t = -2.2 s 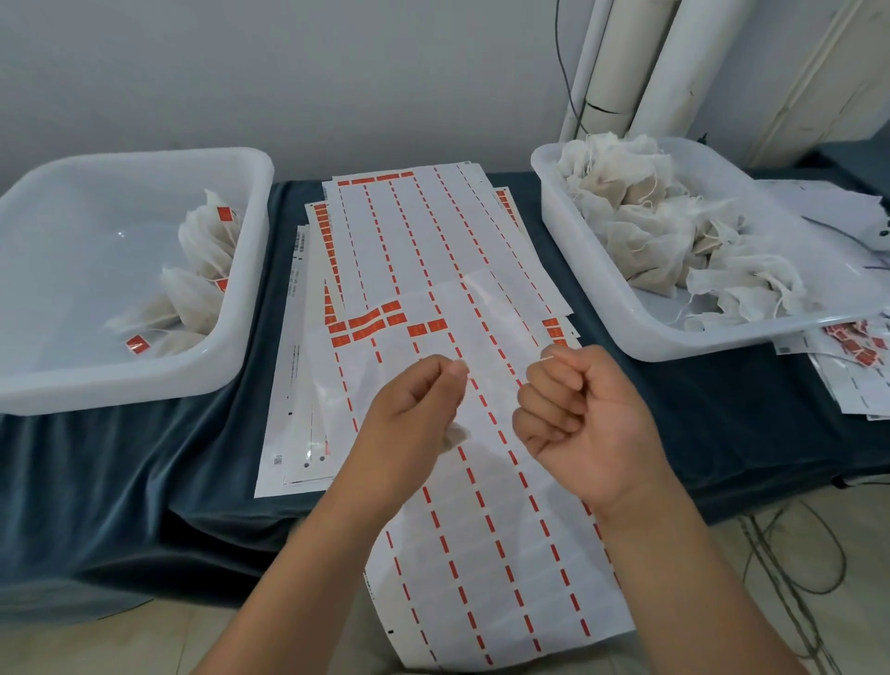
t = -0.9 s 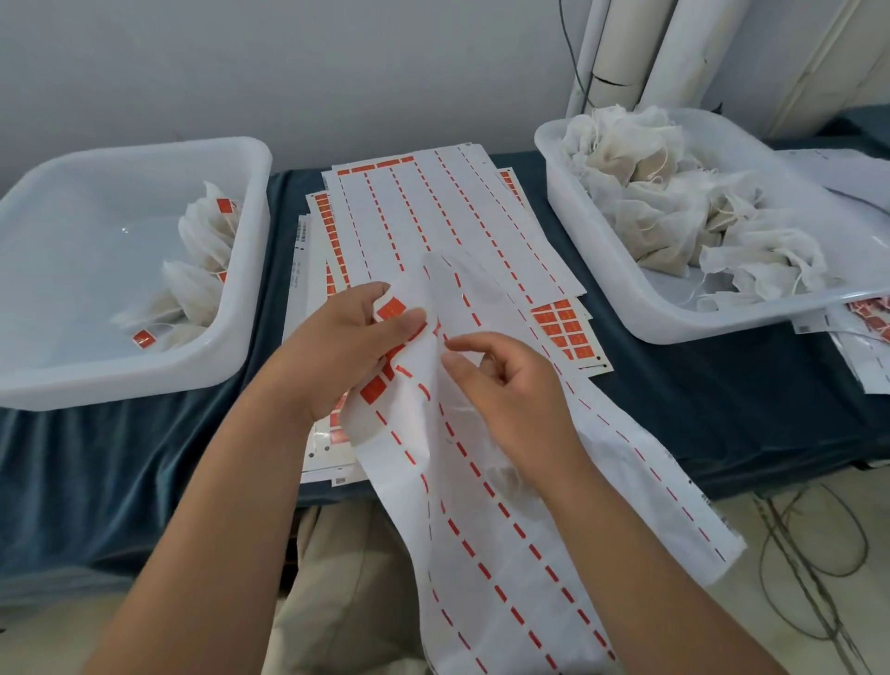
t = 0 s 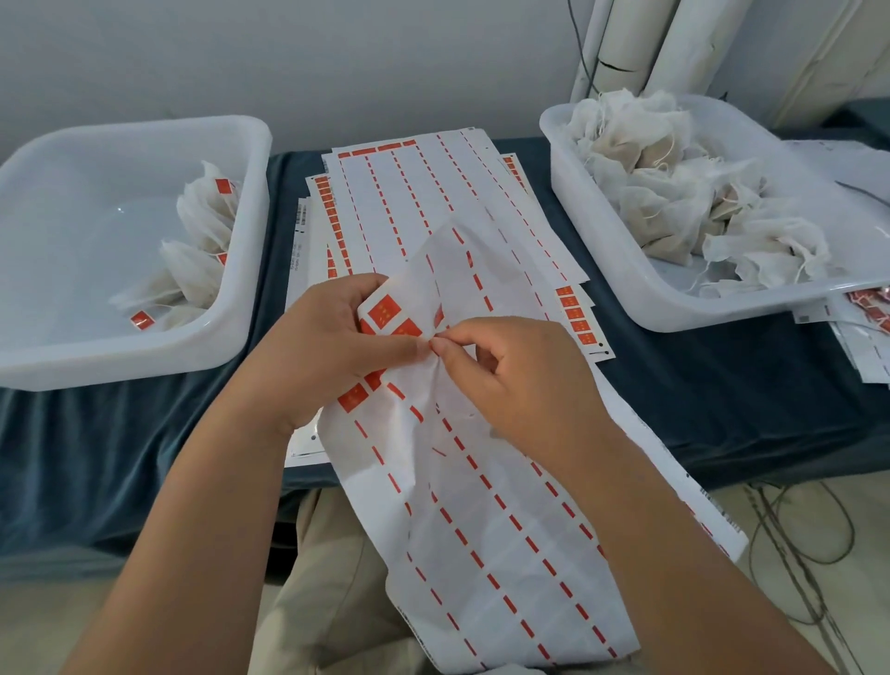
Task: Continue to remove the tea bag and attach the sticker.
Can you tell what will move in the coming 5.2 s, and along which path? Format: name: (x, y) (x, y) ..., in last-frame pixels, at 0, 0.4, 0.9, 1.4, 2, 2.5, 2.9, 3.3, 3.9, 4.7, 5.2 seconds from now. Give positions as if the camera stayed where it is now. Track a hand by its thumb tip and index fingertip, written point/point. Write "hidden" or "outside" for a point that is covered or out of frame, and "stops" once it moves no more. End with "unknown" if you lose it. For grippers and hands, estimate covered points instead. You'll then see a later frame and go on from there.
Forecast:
white sticker sheet with red labels: (487, 452) (476, 446) (477, 452) (475, 452) (467, 443) (472, 463) (454, 452) (449, 479) (462, 449) (468, 465) (474, 473)
white tea bag with string: (511, 444) (510, 436) (512, 428) (513, 432) (520, 436) (518, 440) (501, 462) (510, 434) (515, 417) (515, 442) (506, 427)
small red sticker: hidden hidden hidden hidden hidden hidden hidden hidden (448, 305) (430, 301) (435, 311)
left hand: (433, 338)/(418, 302) (443, 333)/(416, 275) (432, 345)/(425, 299) (440, 344)/(429, 304) (416, 343)/(416, 283) (415, 368)/(411, 335) (411, 352)/(400, 323) (417, 376)/(427, 340) (436, 335)/(423, 330) (402, 321)/(418, 321) (412, 328)/(425, 327)
right hand: (434, 341)/(434, 345) (435, 326)/(429, 346) (441, 336)/(441, 354) (447, 341)/(446, 358) (439, 335)/(441, 353) (448, 300)/(479, 250) (419, 349)/(413, 378) (419, 308)/(434, 292) (484, 260)/(489, 290) (436, 313)/(437, 301) (436, 319)/(433, 336)

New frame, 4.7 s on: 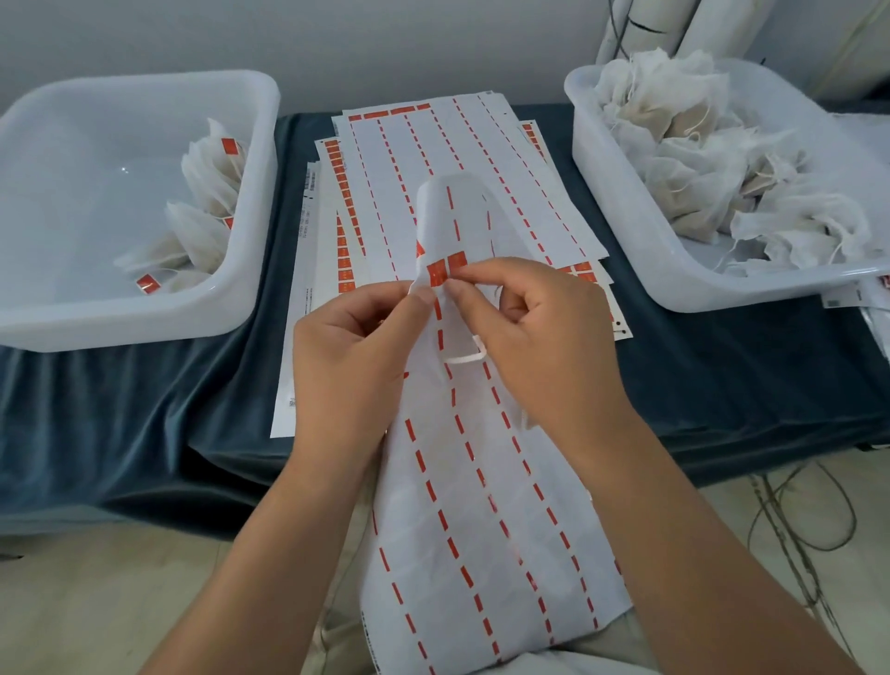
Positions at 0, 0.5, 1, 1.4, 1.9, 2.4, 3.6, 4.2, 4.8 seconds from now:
white sticker sheet with red labels: (480, 438) (485, 446) (481, 448) (470, 427) (457, 398) (472, 415) stops
white tea bag with string: (530, 416) (520, 401) (513, 395) (535, 382) (529, 367) (511, 393) (449, 428) (437, 424) (412, 429)
small red sticker: (446, 267) (450, 278) (450, 281) (495, 252) (517, 246) (451, 252) (501, 336) (496, 347) (491, 346)
left hand: (417, 287)/(433, 288) (426, 295)/(440, 295) (429, 296)/(443, 298) (405, 268)/(415, 275) (409, 227)/(386, 188) (441, 250)/(457, 258) (492, 318)/(505, 336) (485, 325)/(510, 336) (471, 332)/(497, 352)
right hand: (452, 280)/(454, 268) (452, 287)/(448, 305) (450, 289)/(458, 313) (526, 261)/(526, 282) (540, 258)/(540, 273) (522, 294)/(485, 276) (503, 302)/(482, 264) (495, 307)/(479, 270) (501, 308)/(482, 275)

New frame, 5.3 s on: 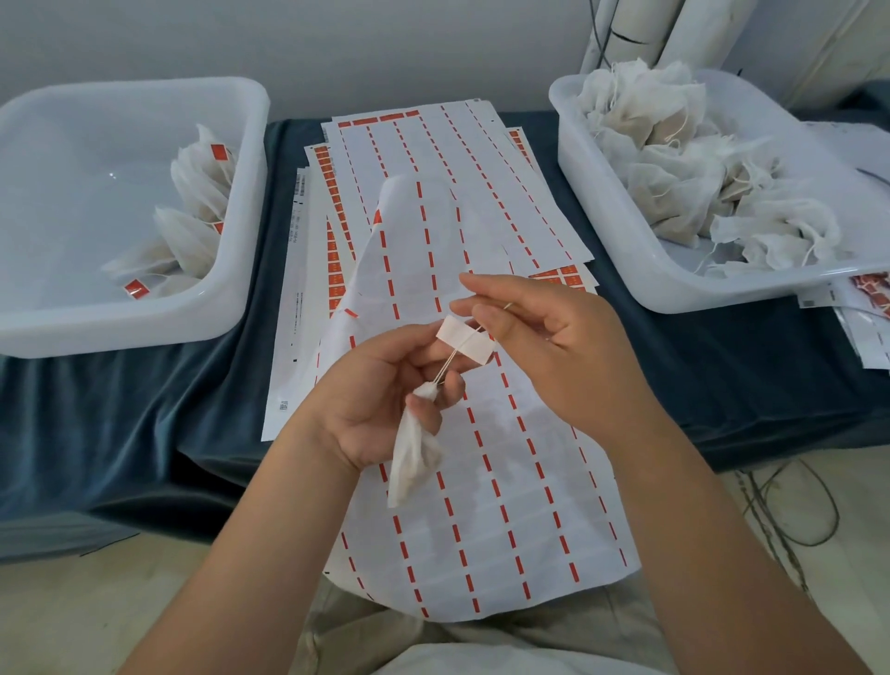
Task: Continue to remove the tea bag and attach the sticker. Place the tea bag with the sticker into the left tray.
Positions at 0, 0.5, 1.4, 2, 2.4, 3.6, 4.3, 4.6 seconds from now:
white tea bag with string: (414, 448) (418, 460) (428, 434) (424, 437) (430, 423) (204, 242) stops
small red sticker: (464, 338) (462, 350) hidden hidden hidden hidden (206, 186) (206, 186)
left hand: (451, 337)/(479, 347) (468, 346)/(469, 352) (456, 325)/(458, 338) (444, 314)/(461, 318) (459, 308)/(472, 316) (196, 176)/(200, 188) (413, 223)/(408, 245) (431, 292)/(410, 261)
right hand: (485, 304)/(464, 274) (471, 312)/(449, 288) (451, 320)/(450, 340) (463, 322)/(454, 352) (476, 315)/(461, 343) (485, 329)/(471, 345) (679, 278)/(673, 278) (712, 275)/(722, 247)

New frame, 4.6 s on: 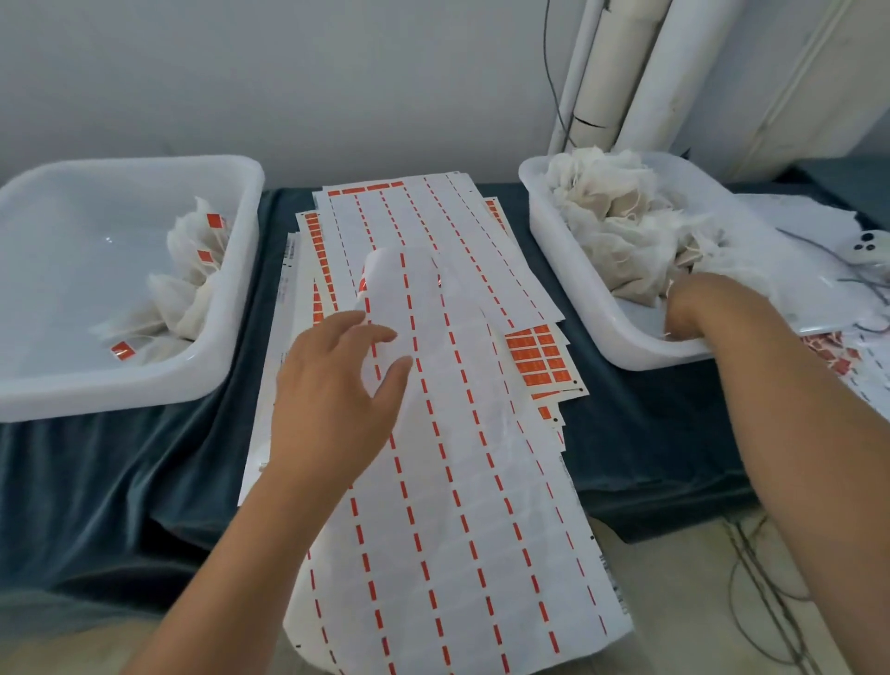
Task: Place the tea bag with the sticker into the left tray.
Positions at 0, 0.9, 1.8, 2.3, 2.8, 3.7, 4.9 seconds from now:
white sticker sheet with red labels: (438, 466) (438, 466) (438, 466) (438, 466) (438, 466) (467, 488) (465, 464)
white tea bag with string: hidden (514, 344) (463, 414) (439, 430) (461, 441) (498, 459) hidden
small red sticker: hidden (371, 323) (371, 323) (371, 323) (371, 323) (396, 320) (393, 320)
left hand: (409, 357)/(390, 327) (543, 379)/(496, 297) (504, 400)/(492, 429) (483, 424)/(477, 418) (472, 401)/(490, 433) (386, 311)/(367, 331) (349, 326)/(369, 327)
right hand: (673, 334)/(681, 307) (531, 292)/(530, 277) (478, 336)/(515, 379) (521, 309)/(502, 344) (533, 285)/(531, 324) (483, 335)/(474, 360) (492, 330)/(473, 355)

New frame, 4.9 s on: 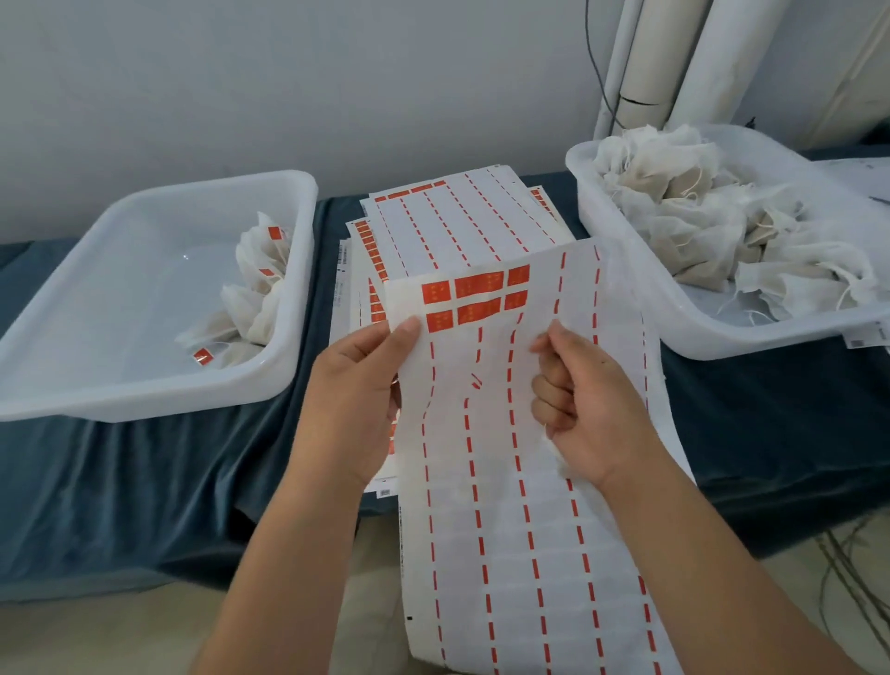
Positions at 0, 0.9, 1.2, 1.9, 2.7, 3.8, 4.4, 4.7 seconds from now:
white sticker sheet with red labels: (528, 459) (542, 457) (543, 463) (545, 469) (533, 476) stops
white tea bag with string: hidden (509, 449) (527, 453) (567, 461) (537, 448) (515, 477) (525, 477) (516, 481)
small red sticker: (453, 317) hidden hidden (492, 342) (516, 331) hidden (542, 371) (538, 371)
left hand: (409, 325)/(427, 325) (432, 324)/(469, 336) (454, 334)/(471, 339) (443, 337)/(454, 341) (444, 298)/(462, 330) (510, 362)/(534, 357) (510, 351)/(538, 354) (522, 357)/(546, 366)
right hand: (550, 323)/(532, 350) (466, 341)/(463, 361) (469, 337)/(476, 357) (497, 334)/(508, 372) (535, 335)/(527, 349) (489, 360)/(493, 408) (534, 317)/(504, 327) (536, 323)/(507, 338)

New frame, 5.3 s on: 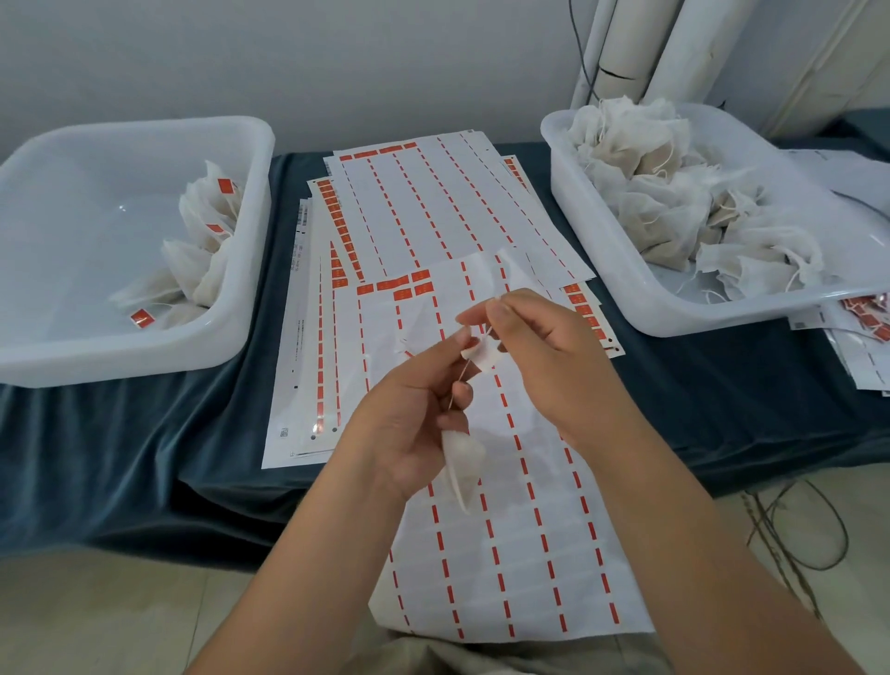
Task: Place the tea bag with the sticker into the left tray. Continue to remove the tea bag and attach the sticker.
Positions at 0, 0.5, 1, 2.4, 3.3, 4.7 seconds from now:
white tea bag with string: (463, 463) (456, 465) (466, 463) (365, 379) (159, 291) (159, 291)
small red sticker: (485, 353) (491, 362) hidden (332, 267) (206, 260) (206, 260)
left hand: (478, 338)/(478, 350) (491, 350)/(495, 348) (470, 342)/(476, 363) (315, 256)/(327, 266) (188, 190)/(191, 197) (542, 342)/(497, 283)
right hand: (496, 299)/(460, 314) (489, 296)/(450, 308) (464, 334)/(460, 369) (487, 337)/(439, 369) (462, 334)/(457, 338) (657, 187)/(652, 176)

